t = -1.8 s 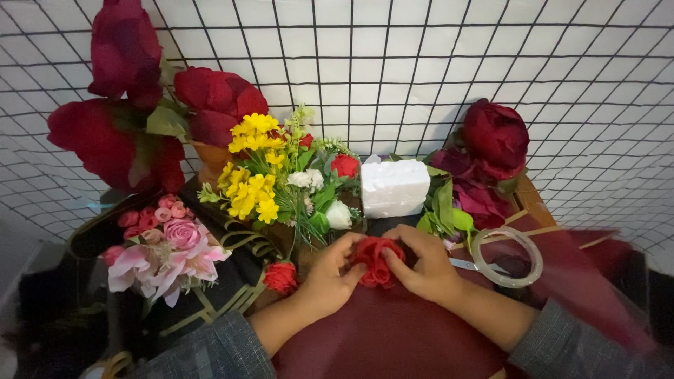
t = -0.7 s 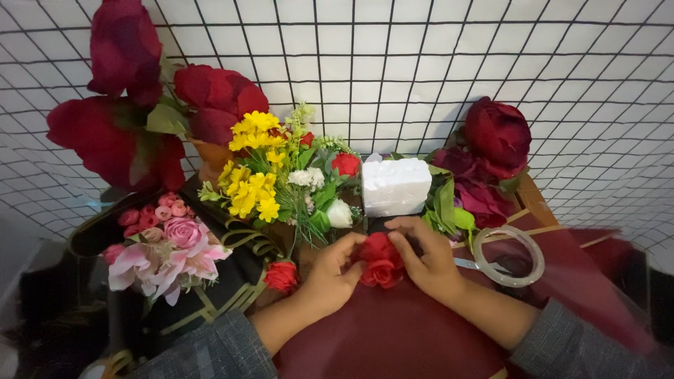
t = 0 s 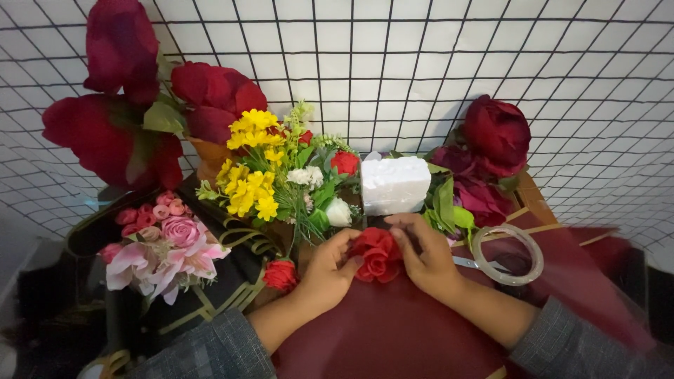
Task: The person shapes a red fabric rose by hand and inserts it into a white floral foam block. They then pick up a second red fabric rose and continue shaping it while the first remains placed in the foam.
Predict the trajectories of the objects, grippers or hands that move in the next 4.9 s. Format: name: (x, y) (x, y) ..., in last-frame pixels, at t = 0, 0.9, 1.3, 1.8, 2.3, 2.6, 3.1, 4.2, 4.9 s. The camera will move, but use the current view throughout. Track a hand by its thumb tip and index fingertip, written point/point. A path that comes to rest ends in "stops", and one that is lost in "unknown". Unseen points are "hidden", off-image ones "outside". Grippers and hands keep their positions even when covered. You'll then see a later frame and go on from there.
right hand: (396, 233)/(390, 220) (380, 253)/(386, 224) (390, 234)/(382, 226) (384, 245)/(381, 225) (379, 248)/(383, 224) (388, 235)/(383, 229) (381, 248)/(379, 229) (382, 234)/(385, 231) (387, 245)/(386, 223)

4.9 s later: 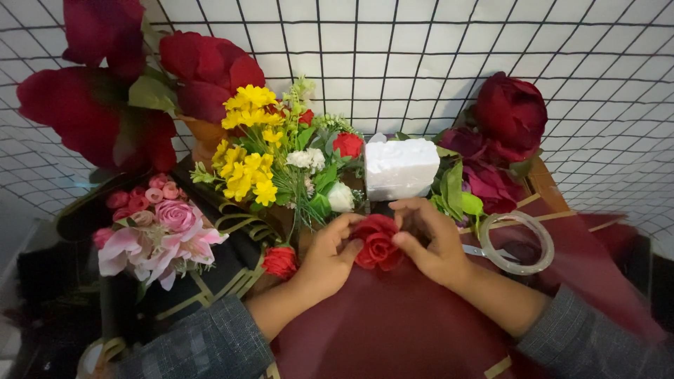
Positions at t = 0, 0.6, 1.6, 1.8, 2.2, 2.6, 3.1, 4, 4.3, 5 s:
red fabric rose: (377, 242) (386, 255) (382, 247) (384, 246) (383, 242) (378, 237) stops
left hand: (363, 239)/(374, 223) (368, 252)/(380, 225) (363, 246)/(382, 222) (365, 245)/(385, 222) (364, 241)/(381, 220) (359, 238)/(376, 214) (361, 237)/(376, 211) (363, 242)/(377, 207) (368, 251)/(376, 207) (367, 251)/(379, 212)
right hand: (393, 232)/(391, 208) (389, 225)/(396, 240) (393, 223)/(384, 213) (400, 217)/(390, 207) (396, 220)/(386, 209) (388, 226)/(381, 208) (388, 238)/(379, 214) (399, 233)/(381, 211) (378, 252)/(378, 206) (384, 242)/(383, 230)

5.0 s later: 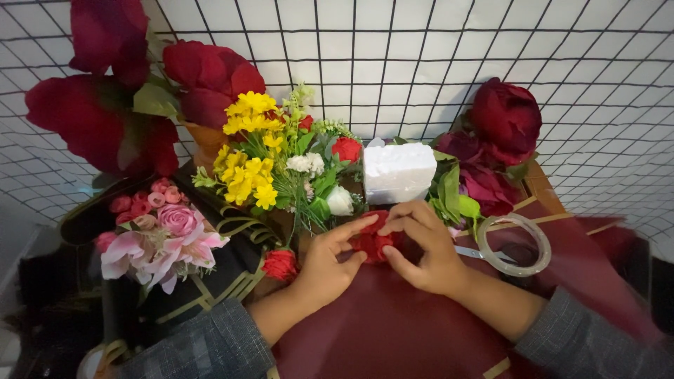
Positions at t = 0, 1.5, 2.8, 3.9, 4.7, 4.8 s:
red fabric rose: (375, 238) (372, 238) (383, 255) (371, 242) stops
left hand: (366, 254)/(377, 216) (366, 243)/(374, 213) (366, 245)/(387, 245) (375, 251)/(376, 230) (366, 253)/(368, 231) (367, 252)/(367, 230)
right hand: (382, 245)/(381, 233) (388, 233)/(379, 227) (387, 230)/(385, 233) (380, 252)/(378, 218) (381, 243)/(376, 224) (384, 238)/(377, 223)

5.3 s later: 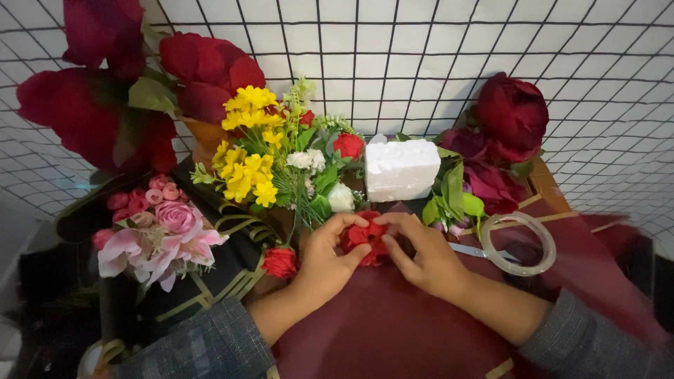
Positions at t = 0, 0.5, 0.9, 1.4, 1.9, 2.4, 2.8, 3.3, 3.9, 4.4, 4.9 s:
left hand: (368, 248)/(368, 226) (369, 249)/(368, 226) (371, 247)/(368, 223) (362, 241)/(364, 222) (366, 246)/(372, 226) (365, 245)/(373, 227) stops
right hand: (387, 237)/(378, 219) (389, 237)/(380, 222) (386, 241)/(382, 228) (386, 246)/(370, 237) (380, 254)/(374, 251) (384, 255)/(376, 252) (382, 256)/(369, 251) (383, 249)/(379, 246) (383, 249)/(376, 249) (380, 256)/(381, 261) (373, 256)/(372, 249)

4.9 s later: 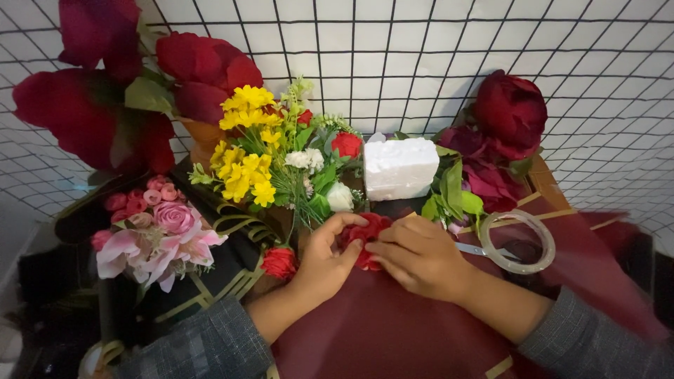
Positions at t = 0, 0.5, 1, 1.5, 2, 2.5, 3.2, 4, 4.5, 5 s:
left hand: (360, 240)/(368, 222) (359, 240)/(366, 223) (358, 239)/(365, 224) (356, 238)/(363, 224) (357, 239)/(363, 224) (357, 239)/(363, 224) (357, 241)/(366, 213) (369, 244)/(371, 236) (370, 249)/(375, 229) (369, 240)/(375, 239)
right hand: (372, 254)/(371, 248) (384, 247)/(387, 255) (386, 248)/(386, 255) (386, 244)/(381, 250) (381, 244)/(376, 246) (381, 246)/(380, 246) (391, 243)/(377, 210) (384, 235)/(388, 213) (402, 222)/(399, 214) (393, 219)/(385, 215)

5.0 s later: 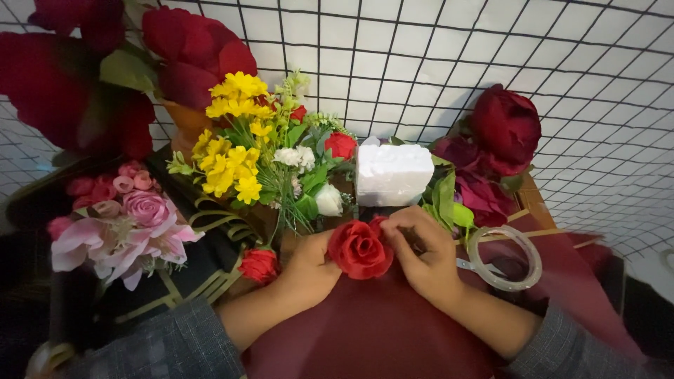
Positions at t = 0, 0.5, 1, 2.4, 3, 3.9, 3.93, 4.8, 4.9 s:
left hand: (362, 243)/(367, 243) (363, 246)/(367, 243) (362, 258)/(368, 234) stops
right hand: (388, 223)/(380, 219) (385, 229)/(378, 224) (386, 234)/(385, 226) (385, 237)/(384, 234) (386, 235)/(388, 239) (382, 243)/(376, 222) (382, 243)/(374, 227) (392, 243)/(378, 232) (394, 240)/(389, 226)

